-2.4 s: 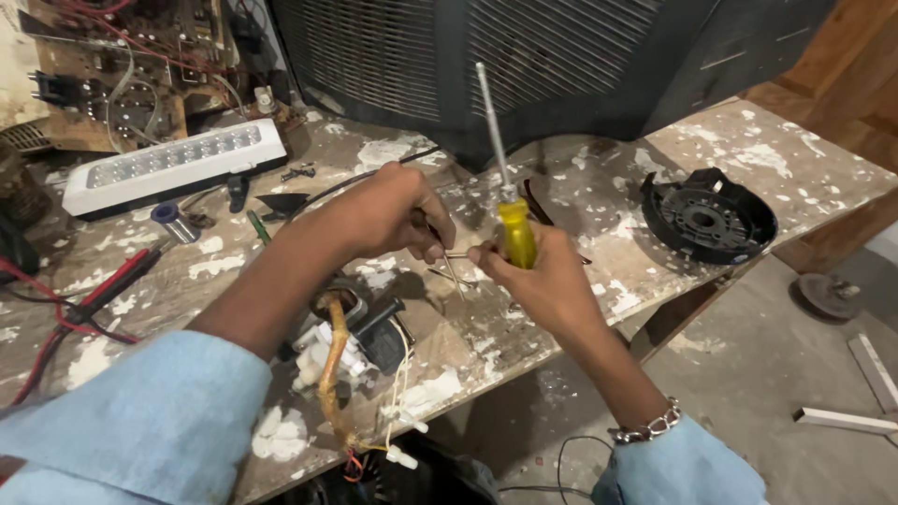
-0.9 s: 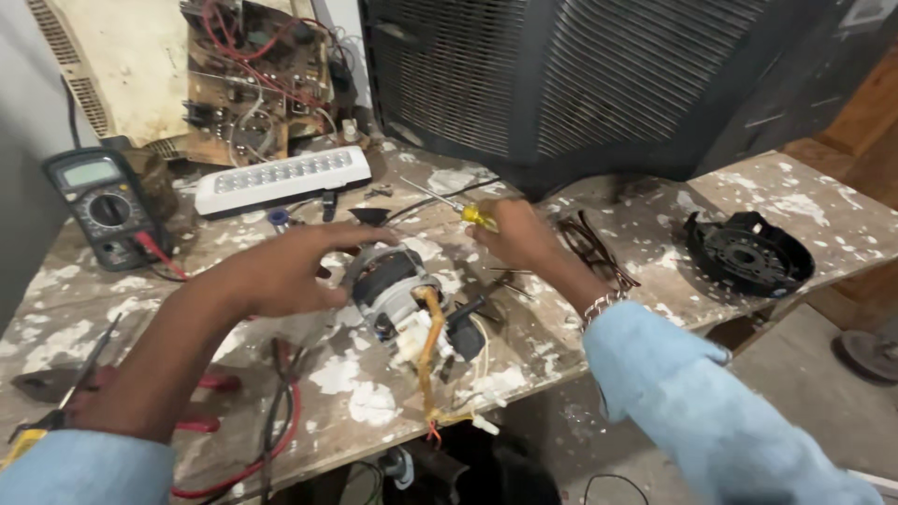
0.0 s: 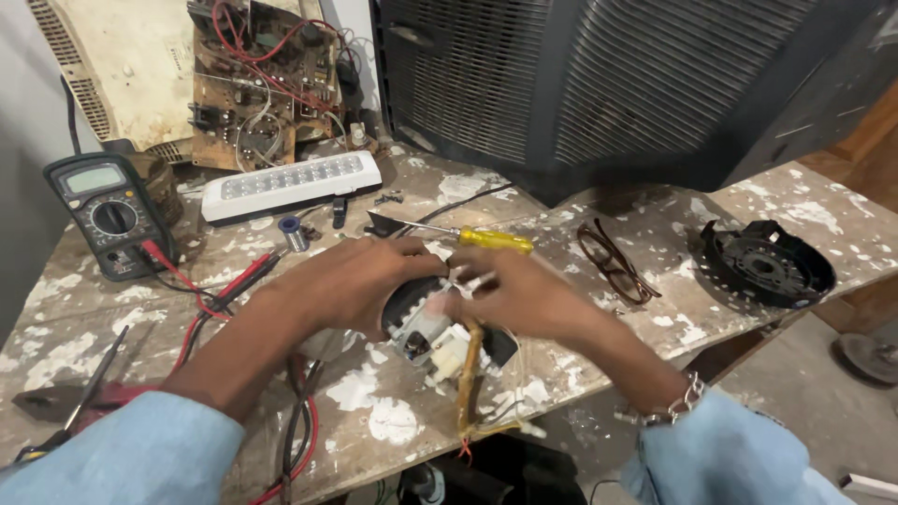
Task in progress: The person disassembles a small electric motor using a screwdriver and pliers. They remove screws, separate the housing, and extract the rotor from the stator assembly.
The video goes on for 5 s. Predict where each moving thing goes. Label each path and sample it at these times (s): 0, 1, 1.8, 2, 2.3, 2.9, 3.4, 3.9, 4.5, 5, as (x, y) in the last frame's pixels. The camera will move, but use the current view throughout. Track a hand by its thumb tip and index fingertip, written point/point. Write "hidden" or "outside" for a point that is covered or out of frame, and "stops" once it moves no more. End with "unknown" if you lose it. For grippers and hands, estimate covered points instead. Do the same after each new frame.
motor stator with copper windings and rear housing: (429, 323) (414, 321) (413, 325) (417, 326) (421, 326) (444, 321) (453, 312) (442, 300) (452, 286) (440, 286)
rotor with shaft and silver end housing: (403, 297) (386, 312) (373, 325) (370, 321) (374, 321) (386, 312) (383, 297) (373, 276) (381, 256) (376, 250)
left hand: (384, 340)/(442, 278) (367, 355)/(394, 303) (377, 382)/(406, 271) (371, 374)/(399, 296) (369, 372)/(406, 278) (383, 371)/(424, 255) (373, 351)/(414, 244) (358, 329)/(401, 237) (378, 299)/(348, 190) (365, 290)/(342, 249)
right hand: (432, 308)/(456, 259) (437, 379)/(448, 309) (446, 380)/(440, 295) (449, 385)/(447, 295) (452, 384)/(449, 298) (466, 380)/(464, 279) (470, 375)/(479, 277) (455, 371)/(465, 268) (458, 358)/(483, 258) (447, 353)/(462, 273)

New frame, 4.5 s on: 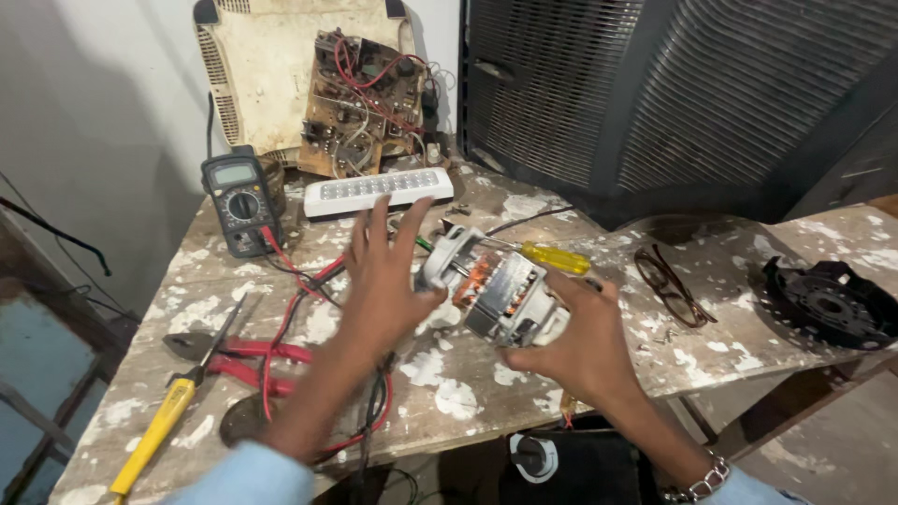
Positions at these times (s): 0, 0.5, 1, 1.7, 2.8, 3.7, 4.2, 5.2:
motor stator with copper windings and rear housing: (507, 295) (497, 292) (493, 295) (502, 308) (472, 308) (485, 316) (507, 315) (519, 320)
rotor with shaft and silver end housing: (446, 260) (440, 255) (434, 249) (449, 262) (427, 276) (433, 290) (447, 282) (458, 303)
left hand: (438, 298)/(425, 199) (427, 289)/(412, 251) (441, 274)/(429, 230) (445, 316)/(431, 244) (426, 267)/(418, 303) (419, 299)/(422, 315) (444, 333)/(486, 275) (456, 329)/(503, 284)
right hand: (508, 359)/(539, 270) (499, 352)/(518, 282) (496, 353)/(502, 292) (507, 372)/(507, 292) (491, 372)/(509, 273) (494, 375)/(517, 279) (517, 370)/(537, 286) (526, 375)/(551, 284)

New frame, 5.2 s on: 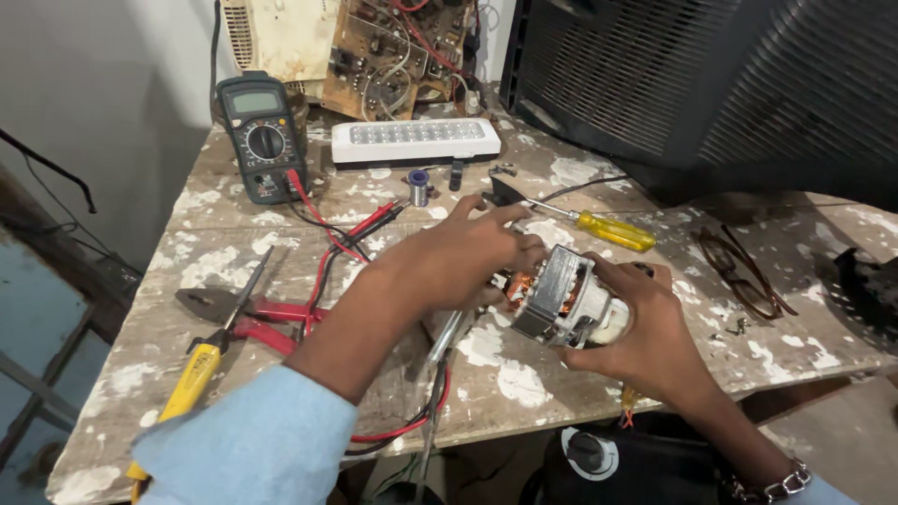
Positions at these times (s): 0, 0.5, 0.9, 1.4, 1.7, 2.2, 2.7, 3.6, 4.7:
motor stator with copper windings and rear housing: (557, 296) (557, 297) (546, 316) (537, 335) (534, 340) (528, 344) (528, 334) (553, 296) (534, 295)
rotor with shaft and silver end housing: (497, 274) (492, 280) (482, 298) (461, 293) (460, 298) (459, 295) (460, 290) (485, 277) (471, 254)
left hand: (493, 301)/(548, 256) (498, 306)/(540, 256) (485, 337)/(524, 262) (484, 324)/(515, 258) (488, 332)/(518, 274) (490, 330)/(510, 291) (487, 328)/(520, 241) (478, 321)/(527, 230) (511, 215)/(455, 242)
right hand: (563, 354)/(594, 259) (565, 360)/(597, 262) (560, 377)/(583, 280) (553, 394)/(578, 293) (549, 400)/(574, 300) (548, 403)/(572, 306) (546, 391)/(569, 293) (559, 360)/(581, 259) (571, 329)/(580, 269)

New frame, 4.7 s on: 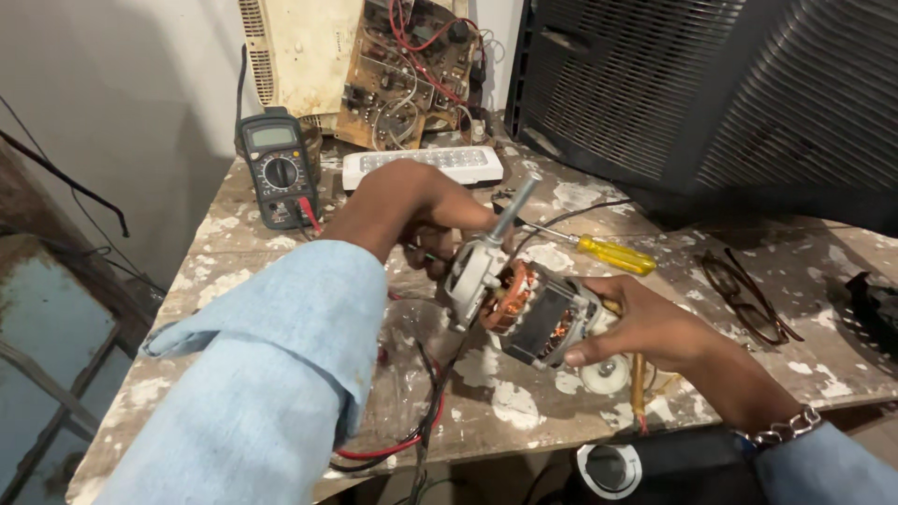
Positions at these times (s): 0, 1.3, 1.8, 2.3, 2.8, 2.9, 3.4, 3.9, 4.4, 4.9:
motor stator with copper windings and rear housing: (540, 317) (577, 337) (608, 328) (597, 332) (587, 335) (587, 335) (577, 333) (569, 334) stops
rotor with shaft and silver end housing: (476, 276) (490, 294) (512, 283) (513, 289) (509, 294) (509, 294) (511, 291) (523, 295) (530, 300) (532, 296)
left hand: (514, 238)/(461, 264) (424, 281)/(451, 266) (463, 261)/(472, 248) (465, 240)/(455, 251) (460, 261)/(454, 266) (458, 262)/(461, 256) (449, 250)/(447, 248) (452, 239)/(440, 260) (444, 221)/(434, 265) (450, 232)/(469, 220)
right hand: (576, 351)/(588, 292) (614, 389)/(577, 325) (642, 366)/(653, 307) (626, 366)/(618, 306) (623, 365)/(630, 310) (618, 365)/(621, 306) (611, 373)/(578, 308) (603, 368)/(584, 315) (600, 376)/(569, 323) (599, 365)/(581, 314)

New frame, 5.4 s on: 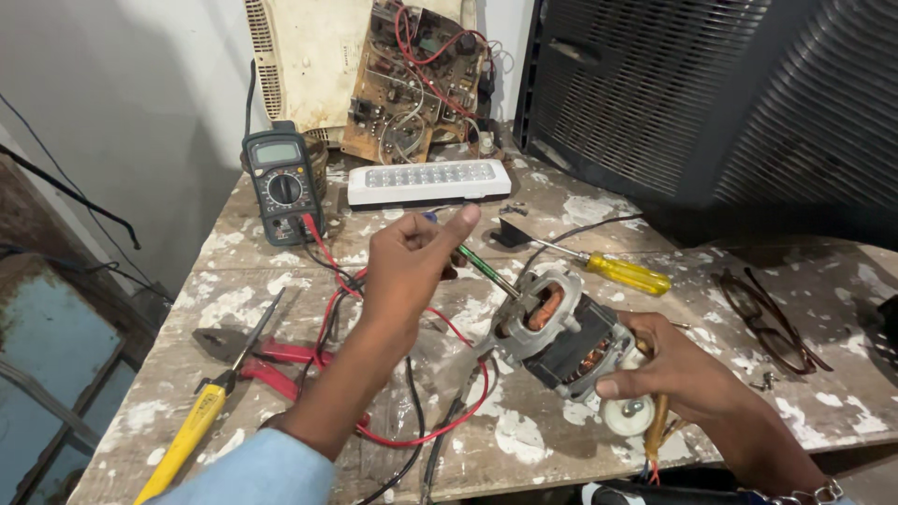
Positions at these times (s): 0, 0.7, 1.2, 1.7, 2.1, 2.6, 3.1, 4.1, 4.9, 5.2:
motor stator with copper windings and rear housing: (568, 341) (566, 340) (569, 341) (585, 341) (587, 344) (581, 338) (579, 336) (554, 328) stops
rotor with shaft and silver end housing: (536, 310) (536, 309) (549, 300) (555, 288) (588, 277) (590, 276) (578, 280) (383, 224) (399, 268) (445, 280)
left hand: (471, 216)/(452, 248) (508, 261)/(485, 278) (549, 348)/(526, 272) (520, 345)/(521, 263) (537, 345)/(546, 203) (574, 332)/(545, 250) (583, 313)/(515, 243) (398, 256)/(358, 221) (351, 250)/(393, 259) (381, 246)/(467, 267)
right hand: (605, 387)/(586, 336) (601, 382)/(578, 336) (598, 383)/(574, 338) (622, 394)/(588, 325) (616, 399)/(593, 324) (585, 403)/(589, 307) (578, 399)/(588, 302) (564, 397)/(580, 301) (569, 399)/(584, 301) (571, 397)/(582, 295)

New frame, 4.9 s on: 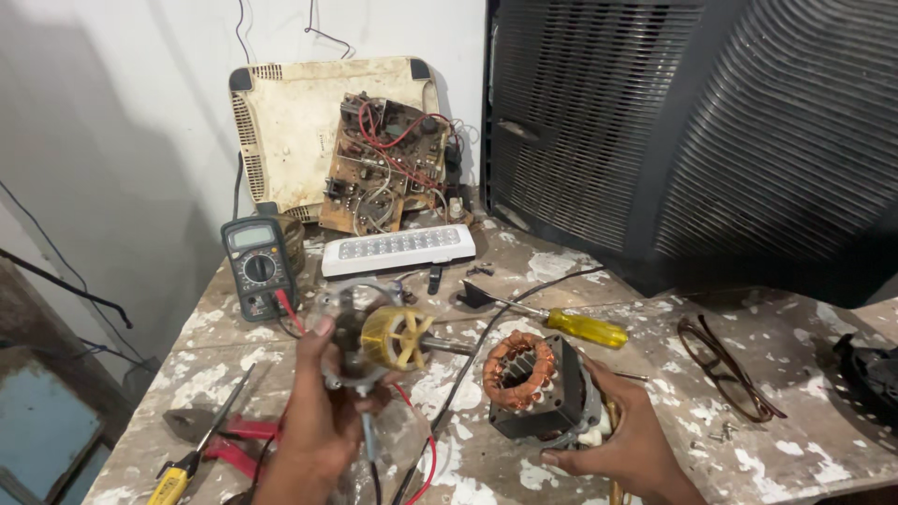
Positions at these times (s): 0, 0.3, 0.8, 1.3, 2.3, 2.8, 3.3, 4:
rotor with shaft and silver end housing: (365, 337) (401, 348) (394, 336) (390, 326) (399, 339) (404, 339) (399, 331) (393, 347)
left hand: (325, 320)/(369, 325) (349, 315)/(437, 329) (355, 312)/(410, 337) (403, 317)/(395, 357) (420, 346)/(389, 369) (423, 373)/(426, 344) (425, 368)/(450, 351) (569, 441)/(511, 322)
right hand: (549, 459)/(559, 354) (552, 456)/(557, 348) (551, 457)/(557, 349) (557, 464)/(566, 354) (551, 466)/(559, 355) (550, 448)/(557, 341) (545, 446)/(553, 339) (553, 438)/(551, 341)

